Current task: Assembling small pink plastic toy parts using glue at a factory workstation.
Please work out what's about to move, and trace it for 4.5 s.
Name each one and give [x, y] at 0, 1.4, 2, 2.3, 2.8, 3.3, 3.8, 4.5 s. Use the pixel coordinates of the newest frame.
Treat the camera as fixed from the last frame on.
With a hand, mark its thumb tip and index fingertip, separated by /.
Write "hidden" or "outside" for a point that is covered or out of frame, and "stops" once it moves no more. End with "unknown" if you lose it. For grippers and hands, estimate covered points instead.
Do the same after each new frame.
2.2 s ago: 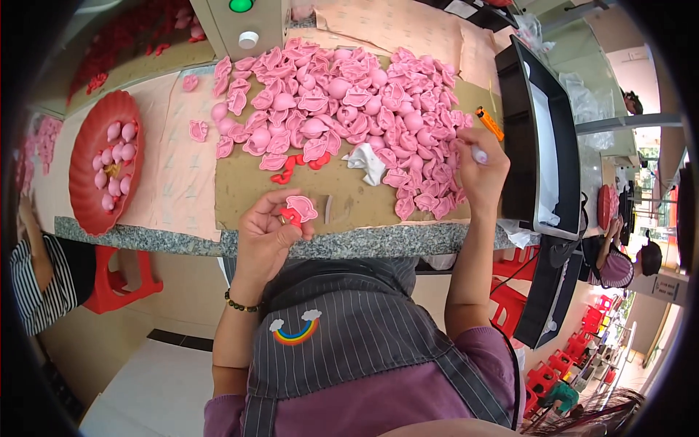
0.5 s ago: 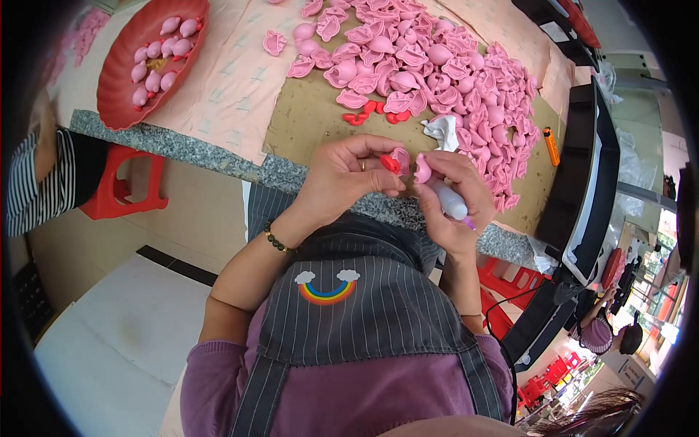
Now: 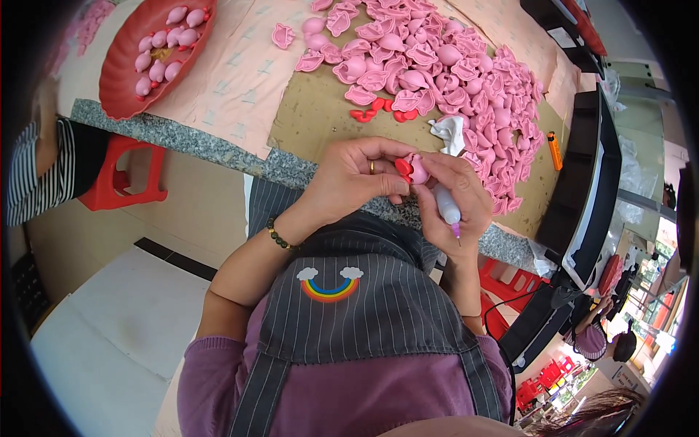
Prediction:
white glue bottle with purple nozzle: [447, 205] [442, 200] [440, 206] [441, 204] [440, 195] [421, 202] [421, 210] [432, 195]
pink toy body with red feet: [407, 167] [410, 178] [409, 182] [413, 180] [414, 171] [406, 175] [405, 182] [399, 174]
pink plastic half shell: [419, 169] [416, 184] [415, 184] [417, 182] hidden hidden hidden [406, 172]
left hand: [404, 183]/[415, 153] [402, 187]/[406, 163] [399, 184]/[403, 168] [400, 182]/[406, 170] [404, 176]/[409, 163] [394, 174]/[400, 163] [393, 182]/[400, 173] [388, 174]/[396, 159]
right hand: [424, 184]/[429, 162] [399, 196]/[416, 159] [396, 198]/[414, 162] [398, 199]/[419, 162] [403, 183]/[419, 162] [383, 188]/[406, 172] [385, 193]/[408, 182] [384, 194]/[410, 174]

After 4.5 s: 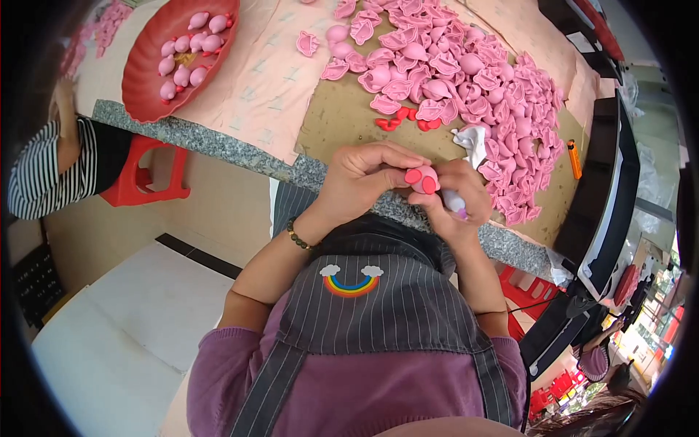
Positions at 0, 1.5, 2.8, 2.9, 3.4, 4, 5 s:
white glue bottle with purple nozzle: [453, 201] [448, 196] [455, 186] [456, 189] [446, 200] [446, 203] [411, 158]
pink toy body with red feet: [422, 179] [415, 174] [422, 170] [422, 168] [419, 177] [419, 181] [191, 64]
left hand: [410, 180]/[418, 165] [405, 179]/[415, 160] [416, 172]/[424, 152] [410, 172]/[421, 153] [403, 174]/[410, 165] [405, 176]/[409, 171] [206, 65]/[198, 51]
right hand: [406, 198]/[432, 180] [405, 194]/[426, 163] [406, 188]/[434, 153] [407, 190]/[432, 152] [403, 195]/[428, 162] [402, 197]/[426, 164] [401, 146]/[398, 124]

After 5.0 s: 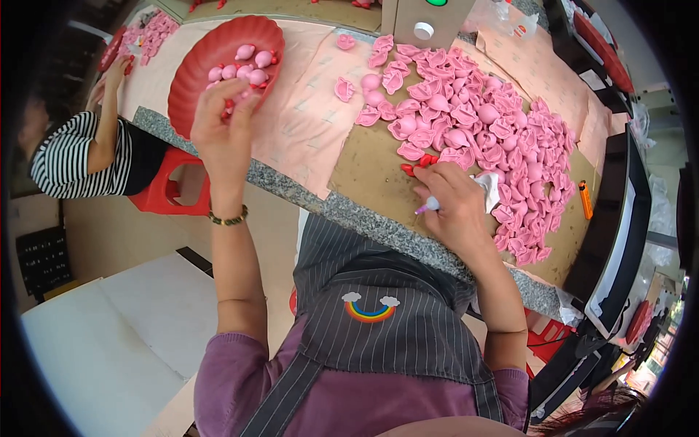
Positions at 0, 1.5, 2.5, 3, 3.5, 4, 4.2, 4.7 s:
white glue bottle with purple nozzle: [431, 203] [469, 234] [461, 229] [463, 231] [459, 237] [463, 227] stops
pink plastic half shell: hidden [426, 209] [433, 202] [439, 212] [433, 221] [437, 204] [437, 207] [436, 213]
red plastic toy feet: [410, 169] [440, 213] [441, 207] [436, 217] [428, 224] [432, 205] [430, 208] [431, 212]
left hand: [255, 100]/[249, 86] [423, 216]/[429, 200] [430, 213]/[439, 193] [436, 218]/[446, 200] [429, 226]/[429, 200] [428, 213]/[436, 190] [427, 218]/[436, 192] [426, 218]/[436, 200]
right hand: [423, 191]/[421, 172] [444, 217]/[446, 203] [440, 212]/[447, 189] [439, 220]/[448, 203] [440, 226]/[440, 215] [444, 212]/[448, 201] [441, 216]/[444, 208] [440, 220]/[440, 213]

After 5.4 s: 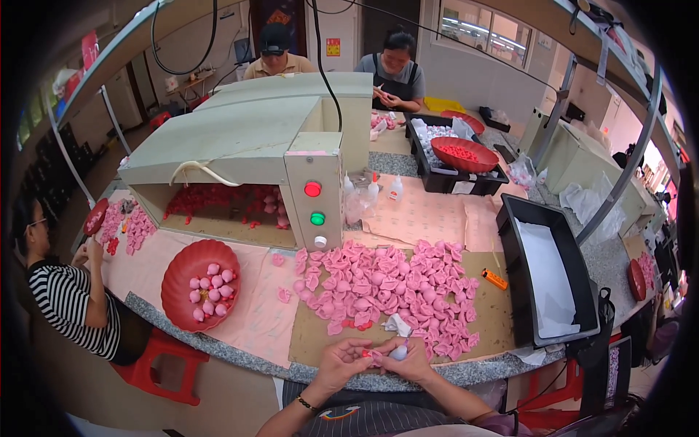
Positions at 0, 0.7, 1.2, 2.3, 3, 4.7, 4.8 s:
white glue bottle with purple nozzle: [399, 352] [409, 347] [413, 339] [405, 348] [403, 348] [414, 343] [415, 341]
red plastic toy feet: [367, 354] [354, 347] [361, 348] [362, 349] [361, 349] stops
right hand: [376, 355]/[376, 353] [389, 363]/[388, 344] [410, 345]/[412, 333] [396, 353]/[405, 340] [392, 355]/[402, 341] [408, 346]/[411, 333] [413, 343]/[414, 331]

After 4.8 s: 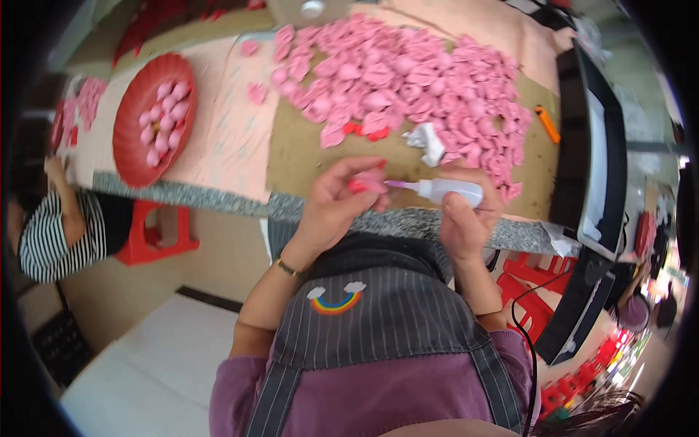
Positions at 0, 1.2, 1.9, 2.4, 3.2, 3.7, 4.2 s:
white glue bottle with purple nozzle: [450, 192] [385, 190] [375, 213] stops
orange lighter: [547, 123] [529, 132] [421, 176] stops
pink plastic half shell: [371, 181] [362, 183] [352, 206] stops
red plastic toy feet: [357, 186] [353, 186] [343, 209] stops
left hand: [379, 198]/[386, 165] [383, 191]/[381, 169] [377, 225]/[383, 202] stops
right hand: [448, 196]/[449, 174] [525, 142]/[525, 127] [440, 153]/[410, 176] [436, 154]/[413, 174] stops

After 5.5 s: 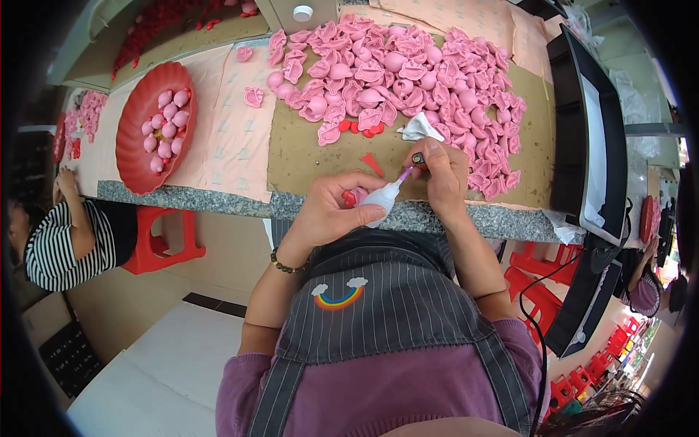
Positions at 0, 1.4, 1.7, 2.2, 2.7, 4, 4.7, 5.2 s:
white glue bottle with purple nozzle: [379, 202] [381, 186] stops
left hand: [381, 214]/[383, 192] [385, 198]/[386, 177] stops

